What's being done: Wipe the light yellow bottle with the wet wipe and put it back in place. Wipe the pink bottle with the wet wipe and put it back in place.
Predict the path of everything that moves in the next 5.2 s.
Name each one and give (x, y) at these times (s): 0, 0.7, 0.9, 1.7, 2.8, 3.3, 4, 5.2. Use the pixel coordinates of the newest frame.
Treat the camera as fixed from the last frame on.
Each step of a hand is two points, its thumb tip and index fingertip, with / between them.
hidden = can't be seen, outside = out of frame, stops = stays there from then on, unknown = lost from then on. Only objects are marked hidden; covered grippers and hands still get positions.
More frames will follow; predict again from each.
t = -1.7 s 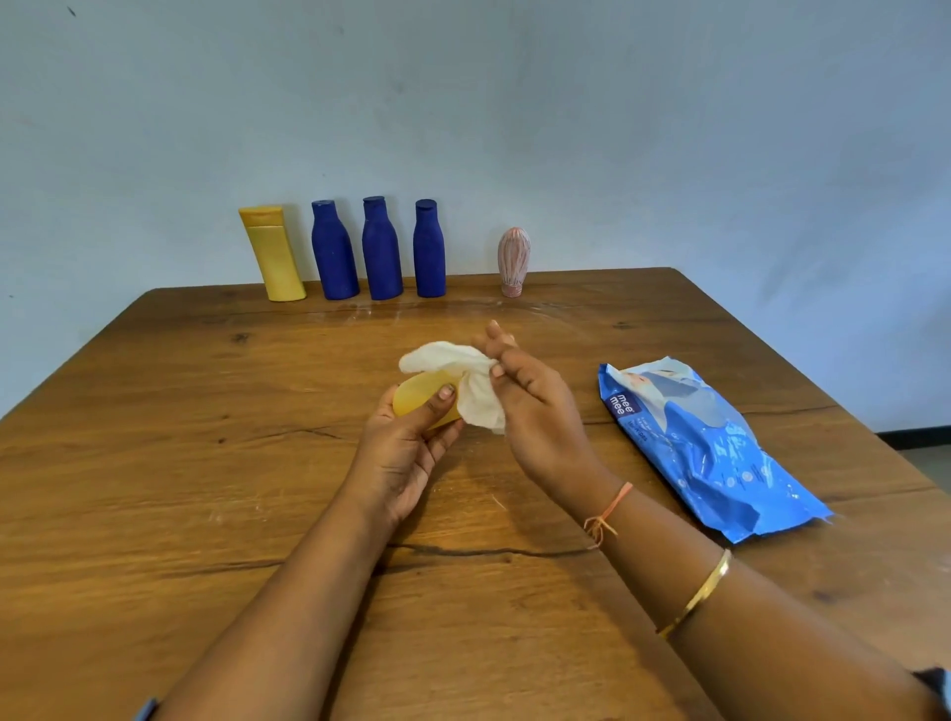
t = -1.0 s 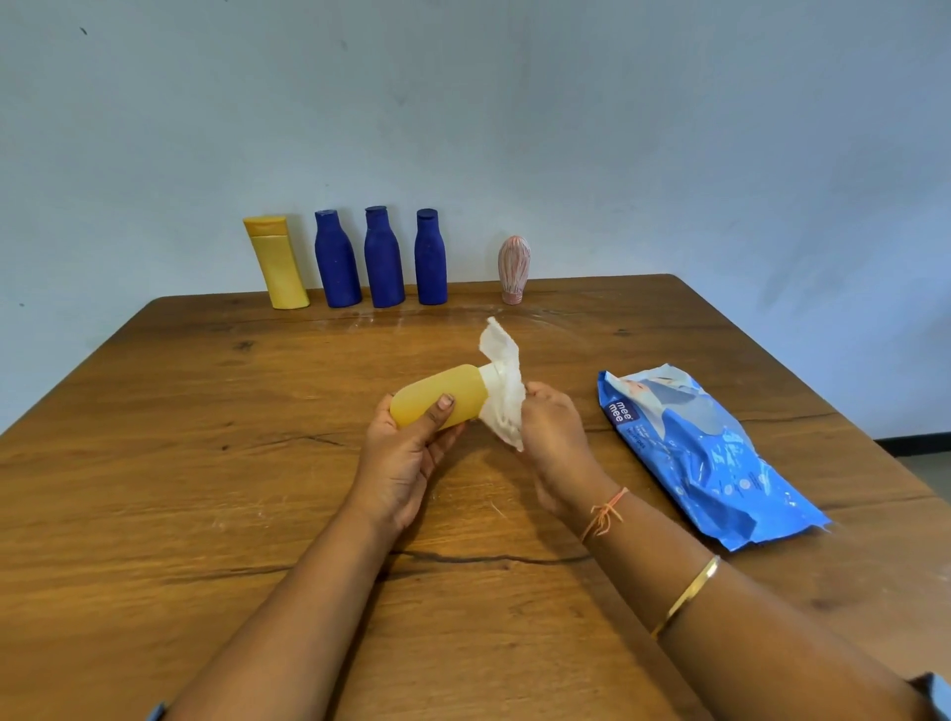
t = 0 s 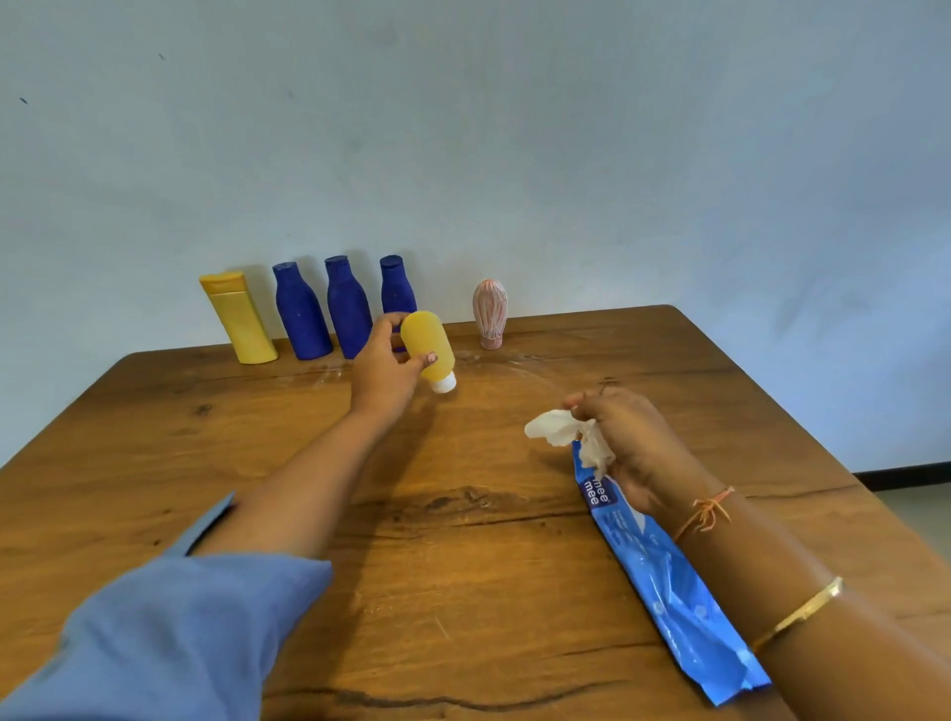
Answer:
small light yellow bottle with white cap: (428, 351) (445, 314) stops
white wet wipe: (571, 431) (563, 395) (563, 392) (564, 393) hidden hidden (506, 445) (410, 507)
small pink bottle: (490, 312) (490, 312) (490, 312) (490, 312) (490, 313) (498, 315) (463, 415) (456, 458)
left hand: (435, 347)/(406, 314) (443, 310)/(437, 277) (442, 310)/(438, 276) (438, 330)/(419, 270) (448, 378)/(445, 362) (446, 377)/(441, 361) (438, 490)/(401, 437) (422, 526)/(404, 501)
right hand: (574, 408)/(559, 400) (564, 373)/(550, 365) (564, 369)/(551, 362) (564, 372)/(550, 363) (487, 288)/(509, 276) (487, 287)/(498, 293) (479, 387)/(474, 407) (432, 481)/(412, 454)

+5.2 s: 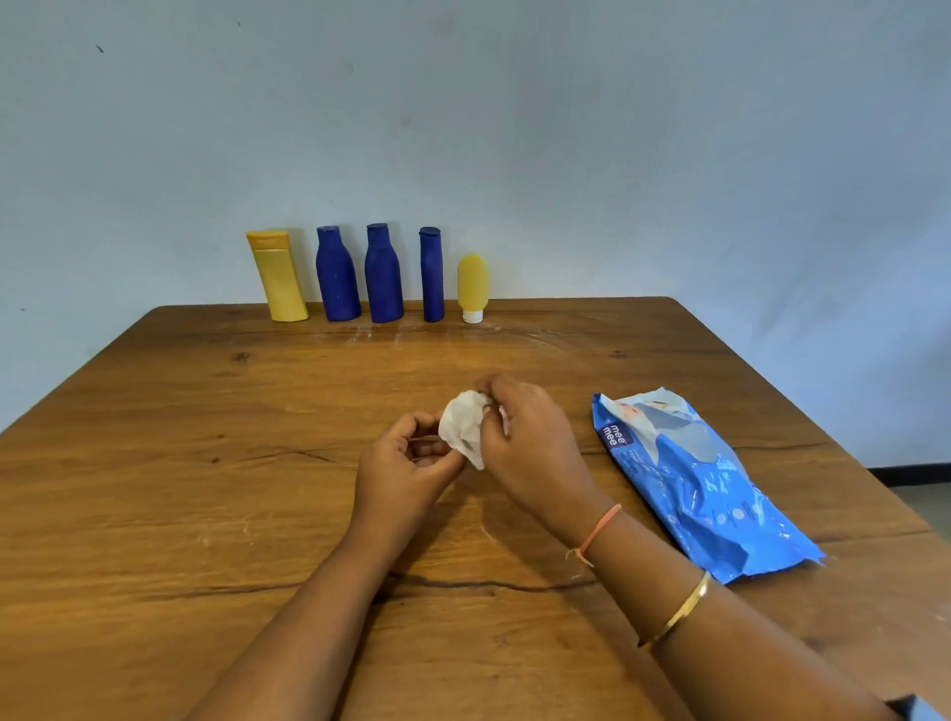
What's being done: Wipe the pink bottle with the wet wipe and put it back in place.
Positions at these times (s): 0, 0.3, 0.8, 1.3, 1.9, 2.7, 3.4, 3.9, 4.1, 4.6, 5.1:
white wet wipe: (465, 425) (444, 427) (501, 435) (466, 454) (504, 433) (493, 433) (507, 436) (446, 448) (519, 430) (460, 445) (496, 432)
small pink bottle: (494, 397) (492, 408) (478, 443) (488, 440) (485, 448) (480, 450) (483, 445) (504, 437) (488, 445) (514, 437) (484, 451)
left hand: (470, 447)/(457, 422) (453, 452)/(452, 424) (477, 455)/(464, 428) (472, 458)/(466, 428) (465, 470)/(457, 440) (465, 476)/(457, 451) (465, 454)/(452, 425) (462, 459)/(456, 430) (471, 467)/(460, 430) (472, 466)/(463, 426) (478, 472)/(456, 421)
right hand: (486, 402)/(467, 381) (448, 442)/(431, 392) (510, 431)/(495, 410) (469, 449)/(455, 404) (512, 434)/(503, 401) (497, 445)/(482, 402) (514, 438)/(503, 400) (459, 452)/(435, 401) (532, 438)/(511, 404) (468, 445)/(452, 388) (501, 434)/(486, 400)

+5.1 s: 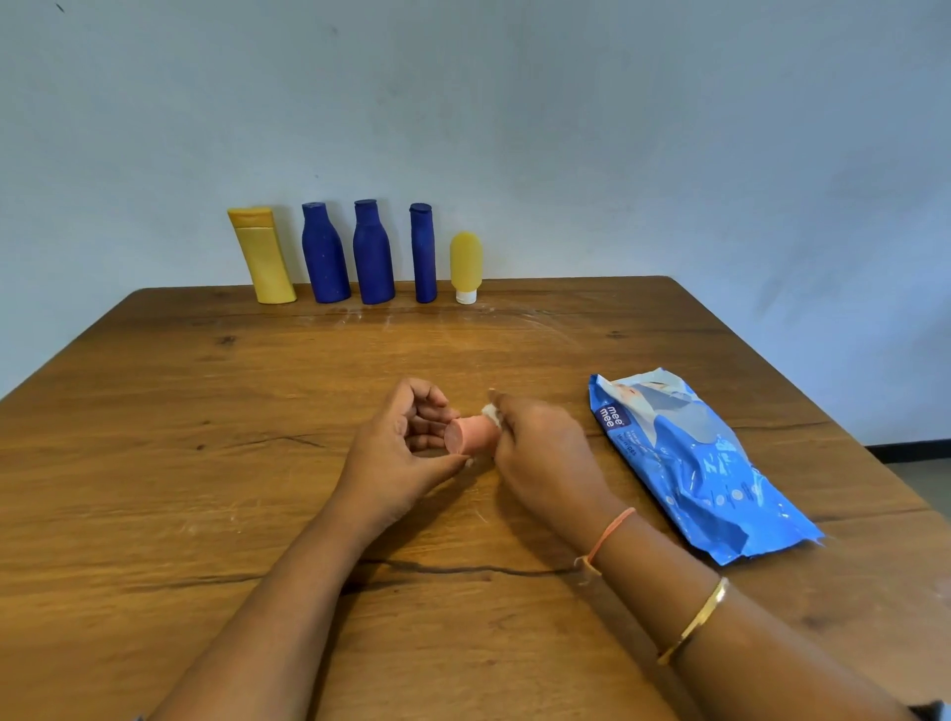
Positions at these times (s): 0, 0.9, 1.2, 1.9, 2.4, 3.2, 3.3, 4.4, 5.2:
white wet wipe: (490, 415) (505, 433) (488, 431) (516, 424) (489, 430) (501, 424) (521, 420) (513, 420) (539, 413)
small pink bottle: (478, 434) (484, 454) (476, 447) (494, 448) (481, 450) (486, 449) (493, 447) (493, 448) (500, 435)
left hand: (472, 456)/(449, 404) (473, 487)/(465, 426) (470, 473)/(461, 438) (474, 479)/(465, 438) (473, 482)/(465, 440) (473, 478)/(465, 439) (471, 479)/(462, 441) (484, 473)/(466, 426) (478, 461)/(466, 423)
right hand: (496, 417)/(480, 382) (520, 433)/(510, 411) (494, 435)/(483, 406) (529, 437)/(522, 419) (504, 442)/(491, 391) (516, 450)/(496, 397) (533, 439)/(523, 401) (530, 443)/(526, 390) (558, 401)/(542, 387)

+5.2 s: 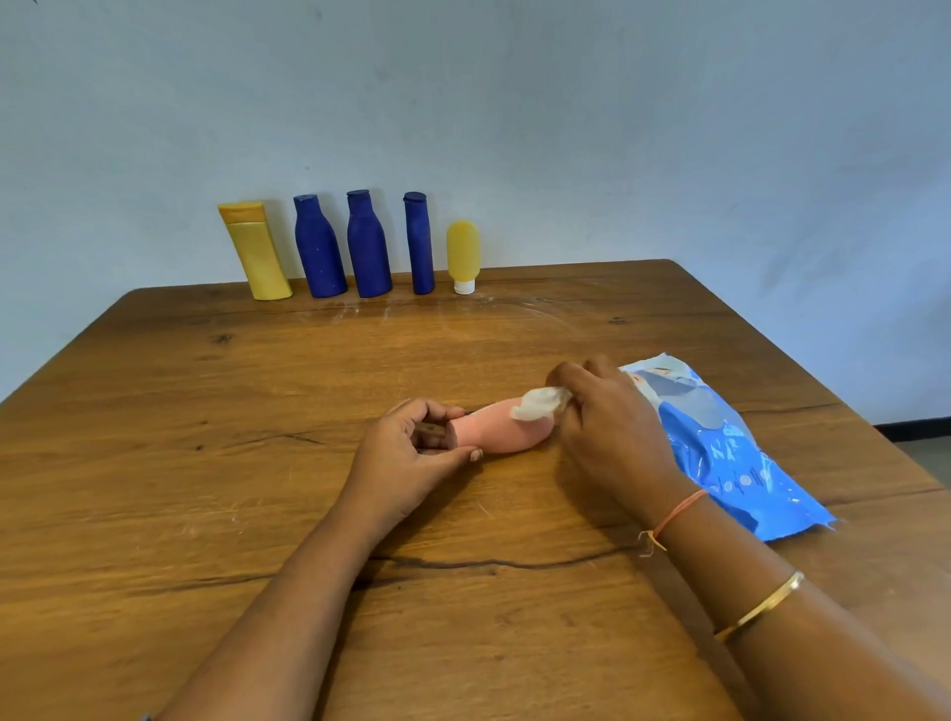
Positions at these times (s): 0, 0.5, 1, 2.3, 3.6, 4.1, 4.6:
white wet wipe: (541, 403) (524, 397) (463, 425) (518, 409) (469, 409) (509, 406) (541, 416)
small pink bottle: (502, 427) (496, 430) (519, 419) (501, 429) (527, 438) (498, 438) (497, 433)
left hand: (480, 454)/(467, 416) (483, 457)/(473, 416) (478, 446)/(469, 402) (478, 452)/(454, 375) (470, 452)/(476, 437) (488, 470)/(465, 436) (480, 460)/(464, 420)
right hand: (560, 390)/(543, 376) (522, 402)/(515, 366) (471, 436)/(454, 374) (550, 421)/(530, 381) (466, 455)/(436, 395) (550, 437)/(535, 382) (585, 383)/(571, 393)

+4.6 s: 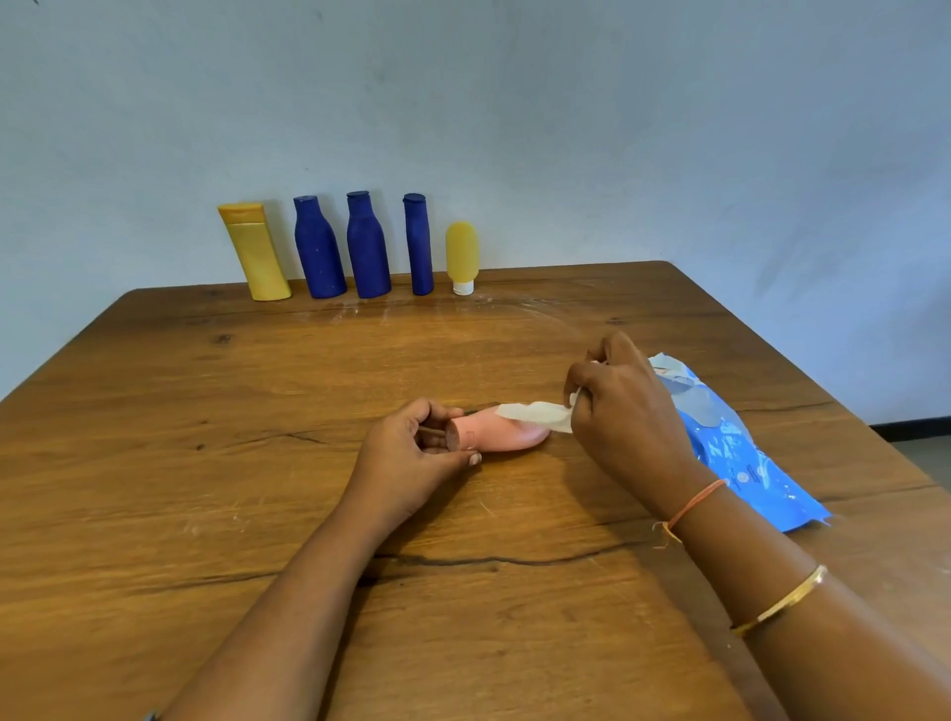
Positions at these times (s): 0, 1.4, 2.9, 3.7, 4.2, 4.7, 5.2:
white wet wipe: (541, 415) (512, 401) hidden hidden (524, 412) (473, 413) (486, 410)
small pink bottle: (498, 431) (499, 434) (530, 421) (499, 430) (497, 441) (499, 432) (518, 433)
left hand: (481, 458)/(465, 419) (487, 463)/(472, 431) (484, 451)/(463, 384) (484, 437)/(477, 382) (489, 473)/(472, 418) (476, 459)/(461, 427) (470, 454)/(454, 441)
right hand: (585, 382)/(571, 392) (533, 425)/(513, 377) (473, 447)/(450, 381) (481, 441)/(465, 381) (540, 443)/(533, 392) (495, 462)/(467, 400) (469, 460)/(446, 396)

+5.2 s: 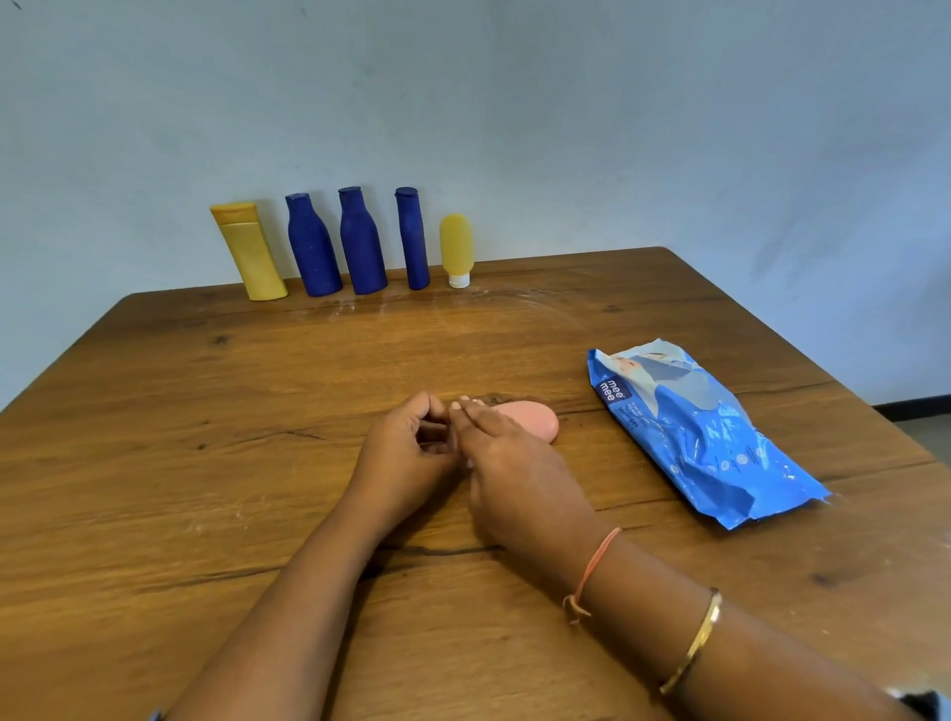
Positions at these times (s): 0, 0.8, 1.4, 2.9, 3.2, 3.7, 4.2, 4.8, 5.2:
white wet wipe: (483, 401) (504, 396) (532, 407) hidden (501, 351) (525, 335) (453, 350) (445, 359) hidden
small pink bottle: (516, 422) (491, 424) (498, 430) (483, 387) (482, 388) (493, 374) (435, 369) (398, 375) (422, 376)
left hand: (468, 444)/(453, 432) (491, 444)/(458, 386) (490, 458)/(482, 411) (467, 407)/(466, 397) (462, 401)/(461, 394) (470, 401)/(459, 380) (464, 391)/(441, 358) (424, 376)/(419, 371) (436, 381)/(432, 368)
right hand: (467, 451)/(443, 387) (511, 412)/(506, 360) (544, 429)/(540, 377) (485, 415)/(464, 376) (532, 386)/(510, 335) (546, 349)/(523, 314) (475, 366)/(452, 324) (472, 435)/(460, 387) (455, 411)/(449, 355)

